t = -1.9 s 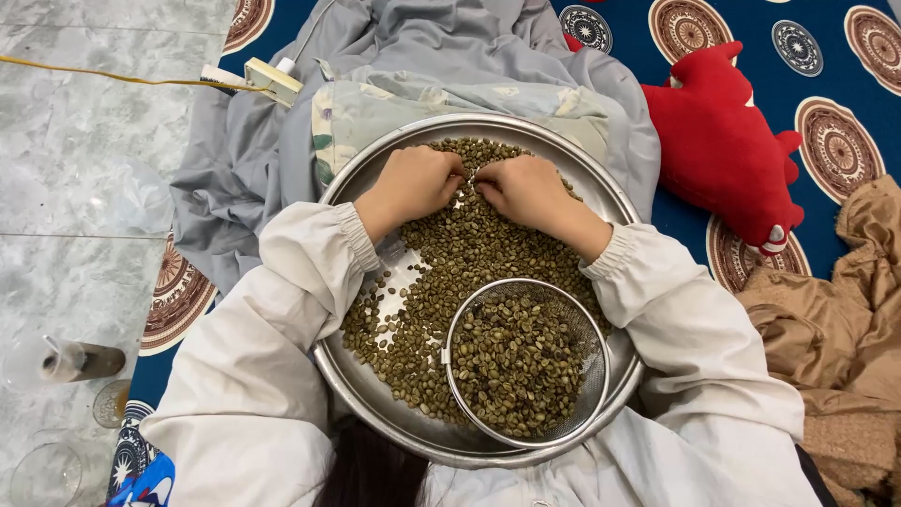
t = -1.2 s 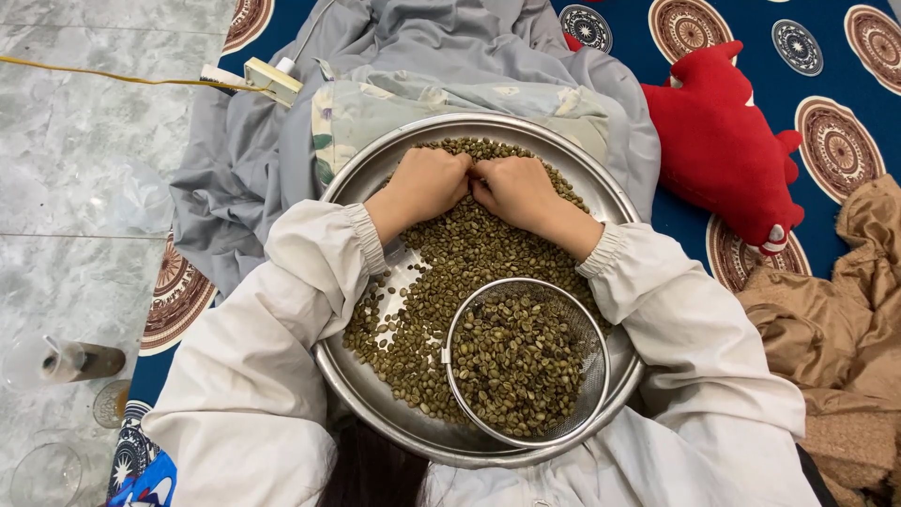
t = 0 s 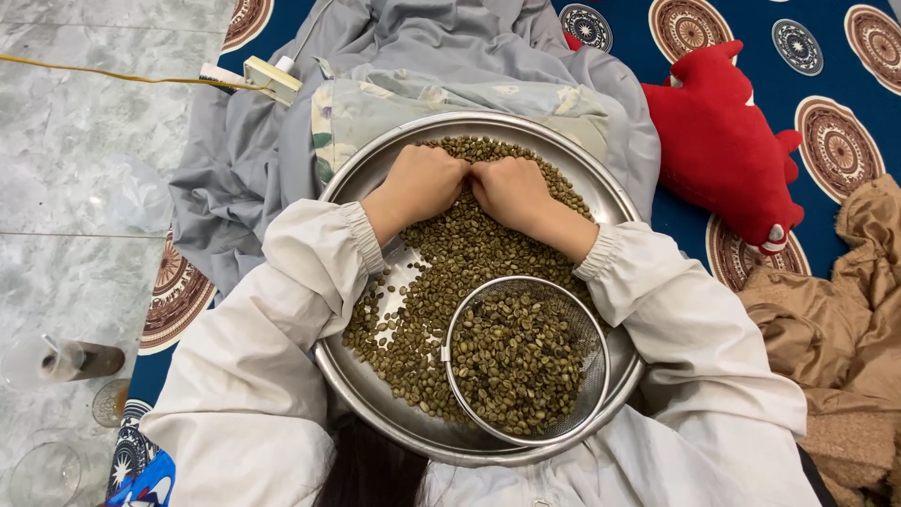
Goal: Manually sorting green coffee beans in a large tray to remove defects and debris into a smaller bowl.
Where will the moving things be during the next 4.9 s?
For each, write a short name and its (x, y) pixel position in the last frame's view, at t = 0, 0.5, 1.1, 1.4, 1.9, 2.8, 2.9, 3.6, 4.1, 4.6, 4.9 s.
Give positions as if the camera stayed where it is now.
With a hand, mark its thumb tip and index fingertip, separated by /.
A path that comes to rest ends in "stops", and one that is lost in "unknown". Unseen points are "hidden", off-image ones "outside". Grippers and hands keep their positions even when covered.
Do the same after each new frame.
left hand: (453, 177)/(450, 176) (456, 140)/(455, 142) (445, 162)/(453, 166) (443, 156)/(451, 157) (447, 158)/(449, 154) (458, 177)/(456, 166) (454, 189)/(453, 178) (442, 159)/(443, 156) (446, 204)/(443, 189) (439, 162)/(436, 161) (445, 144)/(446, 162)
right hand: (481, 177)/(475, 175) (504, 133)/(505, 137) (494, 165)/(477, 166) (495, 158)/(483, 150) (473, 161)/(472, 155) (466, 170)/(469, 168) (468, 182)/(467, 172) (496, 150)/(491, 151) (462, 222)/(464, 186) (489, 158)/(489, 155) (491, 144)/(487, 160)

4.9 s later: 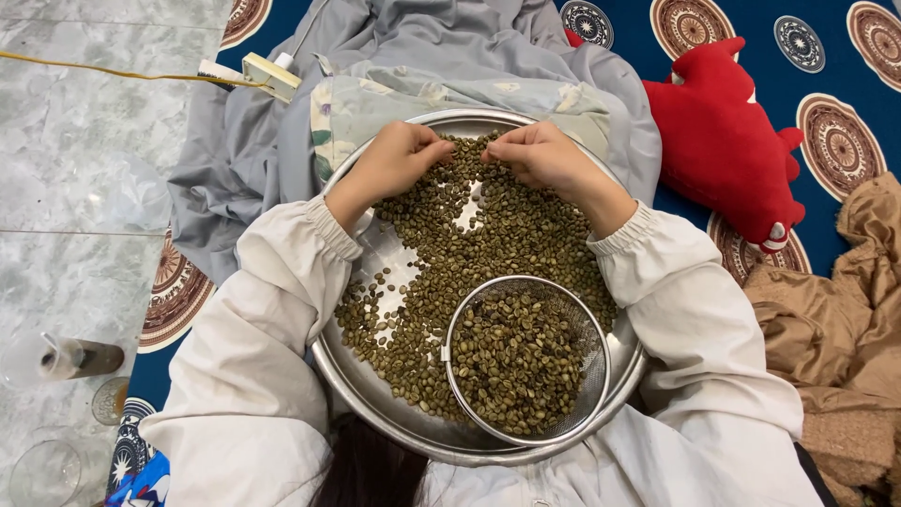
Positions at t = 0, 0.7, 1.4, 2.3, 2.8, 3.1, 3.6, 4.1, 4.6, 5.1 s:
small handful of green coffee beans: hidden (534, 150) hidden (527, 153) hidden hidden hidden hidden (514, 173) hidden
left hand: (446, 145)/(447, 163) (435, 132)/(438, 155) (440, 177)/(440, 176) (425, 129)/(430, 129) (454, 150)/(448, 181) (449, 153)/(463, 148) (452, 186)/(451, 186) (457, 187)/(456, 179) (424, 164)/(425, 174) (431, 212)/(435, 197)
right hand: (492, 145)/(488, 161) (513, 130)/(512, 146) (481, 181)/(476, 177) (516, 147)/(512, 140) (491, 173)/(481, 170) (489, 181)/(482, 175) (479, 183)/(476, 181) (475, 183)/(481, 181) (504, 163)/(497, 163) (454, 219)/(462, 185)

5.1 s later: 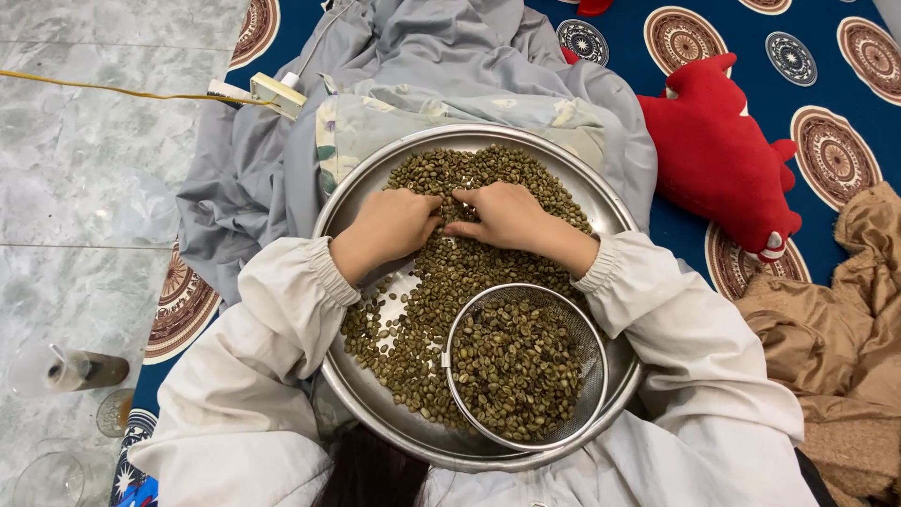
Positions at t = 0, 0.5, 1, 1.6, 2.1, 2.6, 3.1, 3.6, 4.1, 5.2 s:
left hand: (428, 219)/(433, 204) (447, 186)/(444, 184) (452, 183)/(450, 183) (431, 187)/(444, 209) (429, 186)/(444, 207) (432, 217)/(432, 218) (432, 218)/(428, 214) (447, 194)/(440, 194) (434, 189)/(434, 207) (440, 196)/(440, 196)
right hand: (451, 225)/(459, 192) (468, 187)/(470, 182) (482, 146)/(487, 170) (472, 196)/(474, 191) (465, 197)/(467, 196) (488, 161)/(487, 174) (468, 194)/(462, 191) (461, 193)/(460, 188) (501, 158)/(493, 163) (496, 167)/(488, 166)

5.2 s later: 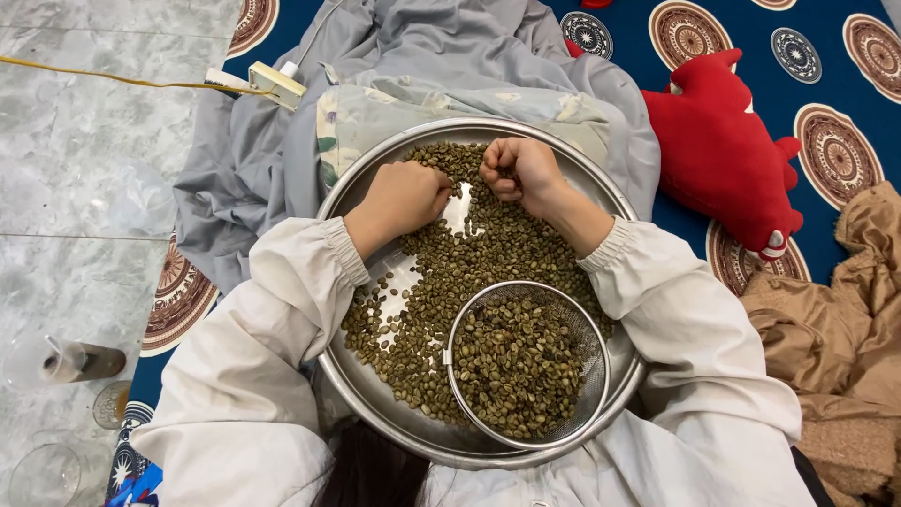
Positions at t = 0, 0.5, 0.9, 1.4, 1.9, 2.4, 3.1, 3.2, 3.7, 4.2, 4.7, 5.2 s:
small handful of green coffee beans: hidden hidden (430, 161) hidden hidden hidden hidden hidden hidden hidden (400, 210) (405, 211)
left hand: (443, 189)/(443, 189) (444, 188)/(446, 190) (448, 170)/(445, 167) (407, 141)/(409, 150) (410, 138)/(404, 150) (416, 146)/(409, 158) (474, 250)/(463, 266) (527, 314)/(520, 327) (471, 313)/(515, 319) (403, 213)/(400, 211) (409, 214)/(404, 209) (412, 222)/(406, 224)
right hand: (500, 160)/(493, 159) (472, 186)/(461, 182) (473, 181)/(461, 173) (467, 196)/(460, 195) (471, 196)/(468, 193) (466, 195)/(469, 195) (574, 477)/(516, 441) (592, 494)/(533, 457) (550, 305)/(534, 308) (431, 209)/(427, 207) (441, 200)/(445, 196) (448, 206)/(439, 206)

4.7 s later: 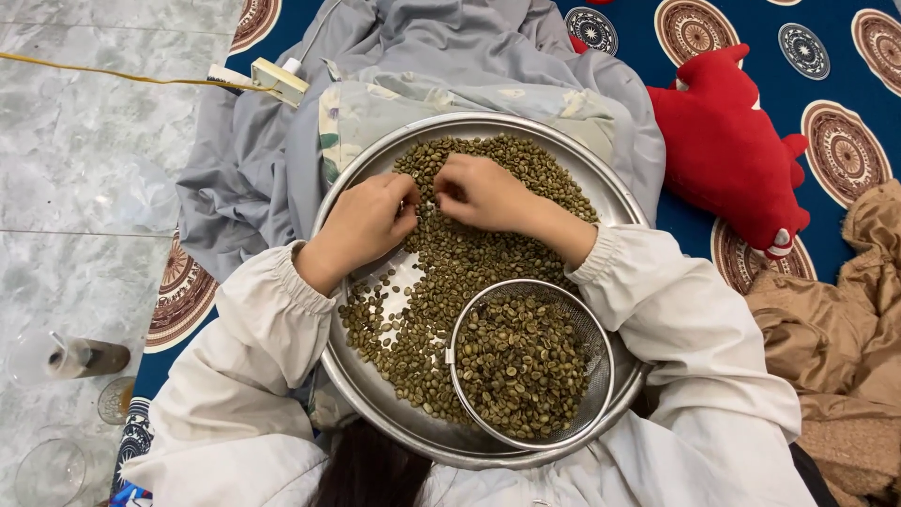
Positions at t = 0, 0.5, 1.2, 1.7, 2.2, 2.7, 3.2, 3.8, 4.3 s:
left hand: (410, 212)/(405, 208) (413, 220)/(407, 222) (426, 211)/(423, 210) (406, 212)/(409, 218) (418, 209)/(409, 208) (389, 183)/(398, 185) (399, 216)/(404, 209) (403, 207)/(402, 200) (403, 203)/(401, 196)
right hand: (443, 198)/(447, 194) (450, 204)/(441, 204) (448, 191)/(448, 197) (453, 204)/(444, 202) (457, 205)/(449, 202) (460, 180)/(452, 188) (450, 209)/(443, 205) (466, 175)/(456, 186) (458, 224)/(460, 222)

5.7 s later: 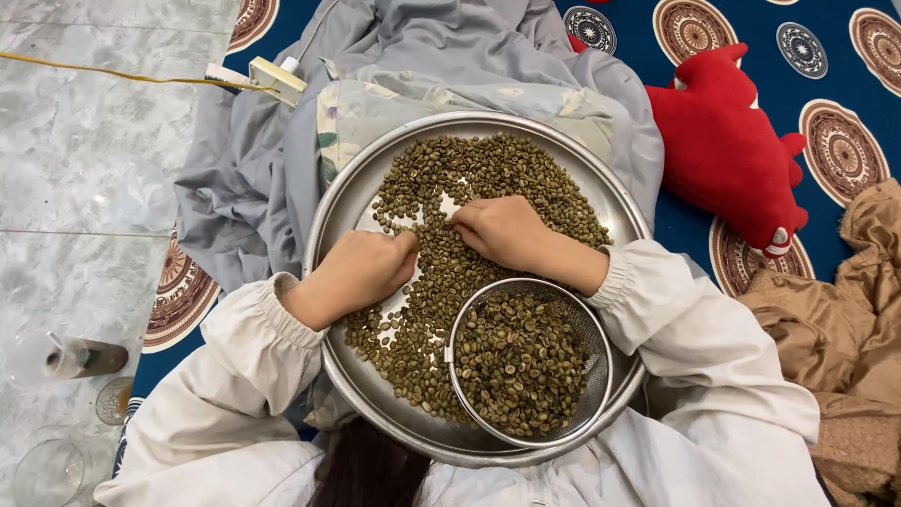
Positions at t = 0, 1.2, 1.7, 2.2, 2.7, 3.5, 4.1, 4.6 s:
left hand: (408, 258)/(402, 248) (420, 259)/(422, 256) (417, 231)/(418, 225) (412, 246)/(411, 247) (416, 244)/(418, 240) (401, 225)/(411, 236) (414, 228)/(417, 223) (416, 231)/(416, 227)
right hand: (460, 227)/(458, 222) (460, 249)/(459, 247) (464, 239)/(453, 244) (452, 241)/(452, 238) (448, 232)/(432, 222) (449, 222)/(438, 228) (440, 205)/(435, 214) (453, 228)/(443, 231)

